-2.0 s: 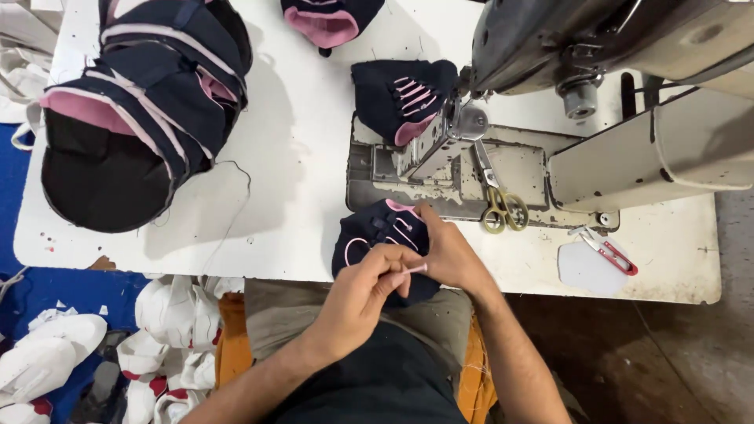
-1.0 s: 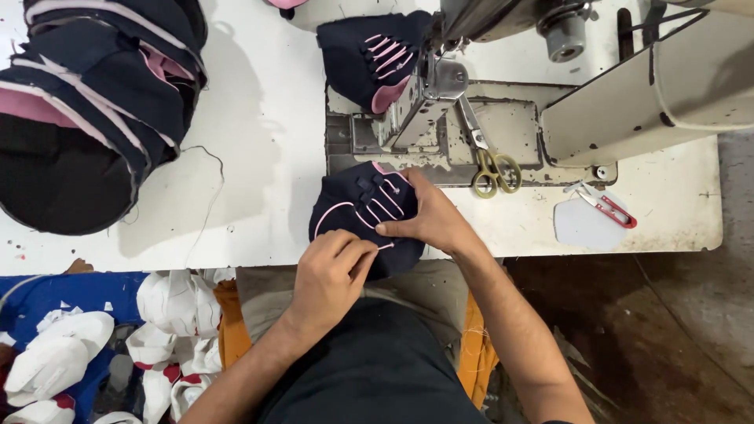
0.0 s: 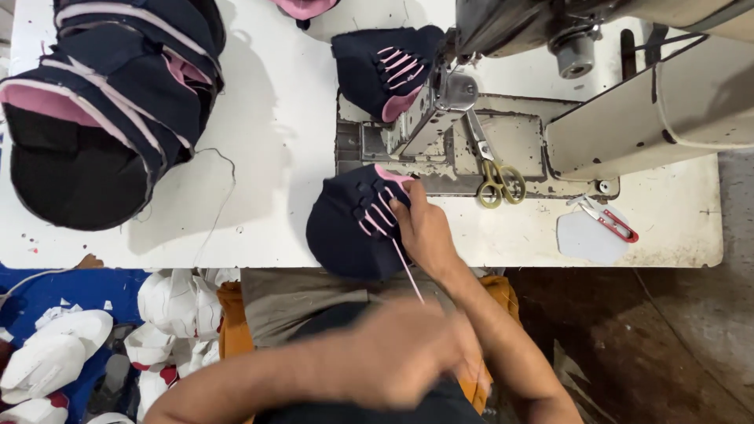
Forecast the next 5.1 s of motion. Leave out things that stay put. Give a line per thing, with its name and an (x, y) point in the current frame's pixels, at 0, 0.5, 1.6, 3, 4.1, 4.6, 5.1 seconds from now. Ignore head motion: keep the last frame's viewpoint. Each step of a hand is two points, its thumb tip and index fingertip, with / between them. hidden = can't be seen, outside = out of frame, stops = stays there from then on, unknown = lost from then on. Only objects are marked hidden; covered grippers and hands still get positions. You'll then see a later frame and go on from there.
navy shoe upper with pink laces: (359, 224) (371, 238) (371, 238) (361, 223) (352, 228) (385, 273) (384, 274)
left hand: (426, 296)/(431, 290) (342, 202)/(342, 189) (356, 213)/(350, 198) (389, 261)/(384, 256) (392, 231)/(390, 223) (382, 236)/(376, 230) (382, 237)/(378, 216)
right hand: (395, 211)/(398, 190) (380, 248)/(393, 211) (377, 252)/(388, 211) (402, 212)/(392, 194) (395, 213)/(384, 191) (397, 215)/(392, 193) (399, 244)/(396, 242)

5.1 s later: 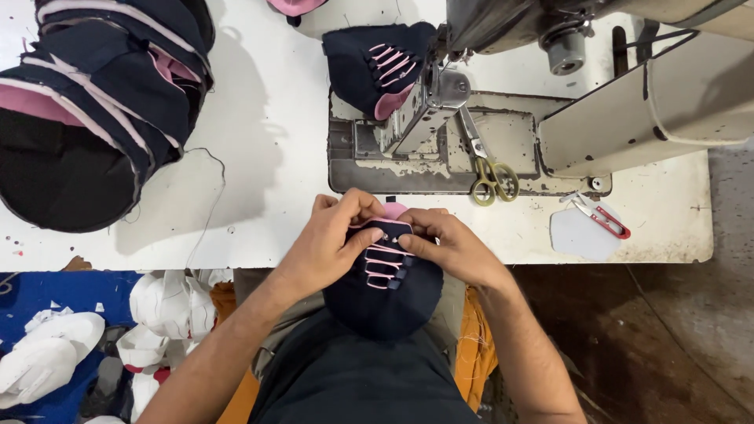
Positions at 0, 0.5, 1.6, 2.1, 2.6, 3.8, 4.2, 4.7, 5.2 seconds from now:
navy shoe upper with pink laces: (383, 273) (381, 274) (381, 276) (396, 238) (412, 164) (418, 154) (416, 145) (405, 158) (405, 158)
navy shoe upper with pink laces: (376, 67) (376, 67) (376, 67) (376, 67) (376, 67) (376, 67) (376, 67) (376, 67) outside
scissors with olive-yellow handles: (485, 161) (485, 161) (485, 161) (485, 161) (485, 161) (485, 161) (485, 161) (485, 161) (503, 188)
left hand: (382, 236)/(377, 214) (379, 235)/(380, 213) (385, 247)/(379, 229) (401, 203)/(391, 185) (420, 95)/(410, 94) (412, 80)/(412, 59) (409, 76)/(408, 53) (406, 44)/(400, 16) outside
right hand: (399, 243)/(395, 240) (390, 240)/(392, 234) (396, 245)/(403, 244) (420, 206)/(422, 192) (446, 94)/(454, 57) (679, 159)/(751, 130) (668, 140)/outside (693, 164)/outside (491, 205)/(492, 180)

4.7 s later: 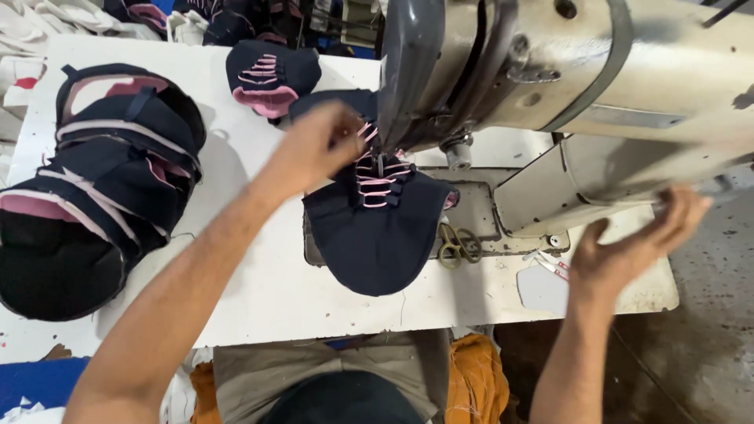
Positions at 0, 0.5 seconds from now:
navy shoe upper with pink laces: (342, 108) (363, 90)
left hand: (364, 141)/(358, 121) (380, 87)/(360, 57)
right hand: (612, 218)/(665, 190) (461, 262)/(461, 239)

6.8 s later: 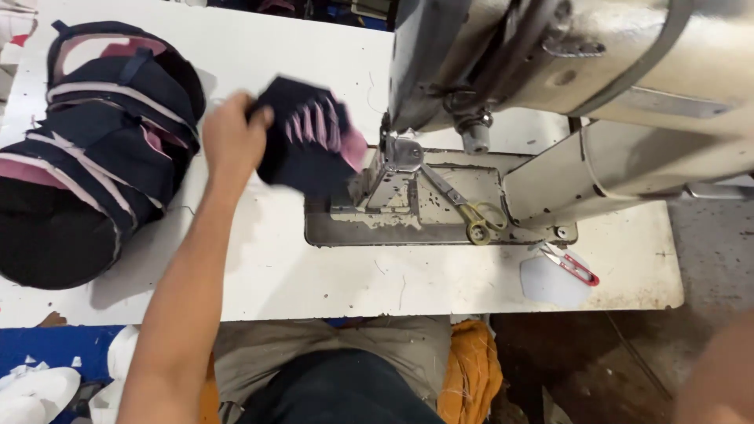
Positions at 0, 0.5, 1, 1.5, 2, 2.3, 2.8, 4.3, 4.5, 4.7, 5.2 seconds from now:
navy shoe upper with pink laces: (309, 138) (317, 152) stops
navy shoe upper with pink laces: (73, 183) (73, 183) (74, 197) (332, 301) (354, 294) (351, 302) (366, 301) (371, 269) (367, 270) (360, 274) (355, 274)
left hand: (267, 113)/(252, 114) (221, 209)/(156, 192) (98, 216)/(93, 220) (293, 253)/(307, 249) (339, 284)/(353, 273) (374, 298)/(374, 289) (363, 308)/(364, 298) (342, 282)/(341, 278) (337, 281)/(334, 278) (336, 276)/(330, 280) (345, 268)/(344, 263)

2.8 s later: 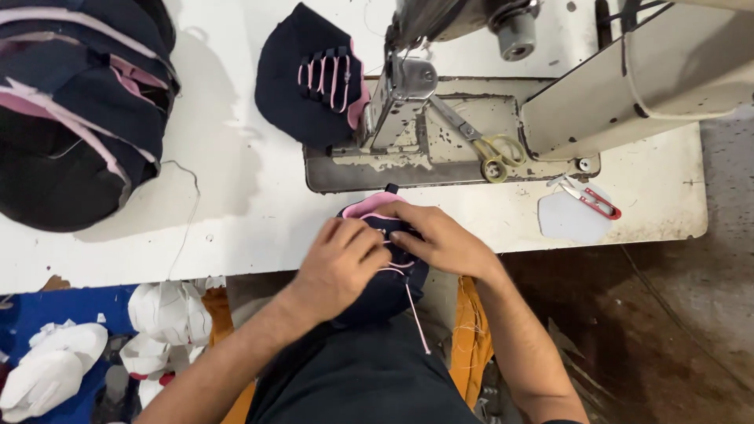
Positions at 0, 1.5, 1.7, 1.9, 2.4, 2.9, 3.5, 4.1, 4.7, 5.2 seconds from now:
navy shoe upper with pink laces: (379, 259) (382, 222) (378, 224) (370, 229) (366, 229) (355, 202) (355, 201) (352, 201) (342, 204) (352, 230)
left hand: (373, 263)/(373, 253) (348, 238)/(347, 233) (342, 236)/(339, 234) (341, 232)/(334, 236) (350, 222)/(349, 217) (363, 241)/(364, 236) (371, 239)/(369, 232) (368, 236)/(365, 230) (403, 261)/(403, 248) (320, 126)/(323, 122)
right hand: (395, 242)/(377, 216) (393, 234)/(417, 198) (392, 237)/(417, 202) (381, 243)/(404, 204) (371, 244)/(396, 199) (370, 208)/(392, 170) (368, 207)/(393, 175) (364, 207)/(389, 175) (381, 194)/(384, 179) (368, 233)/(387, 194)

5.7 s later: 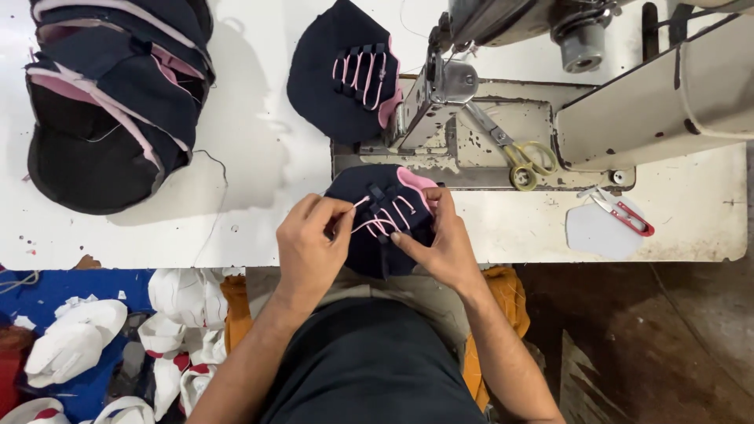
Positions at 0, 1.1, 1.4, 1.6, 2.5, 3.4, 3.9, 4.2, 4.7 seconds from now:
navy shoe upper with pink laces: (378, 220) (371, 214) (369, 215) (365, 213) (388, 270) (387, 276) (390, 276) (389, 270) (410, 175)
left hand: (349, 209)/(345, 208) (397, 251)/(397, 250) (400, 244)/(396, 243) (415, 245)/(409, 240) (394, 234)/(392, 227) (398, 247)/(395, 229) (401, 247)/(398, 229) (402, 240)/(394, 222) (417, 108)/(407, 97)
right hand: (395, 237)/(417, 198) (409, 204)/(407, 189) (406, 203)/(404, 192) (406, 202)/(404, 192) (405, 222)/(395, 202) (411, 251)/(404, 235) (414, 249)/(415, 239) (414, 242)/(414, 230) (439, 114)/(474, 54)

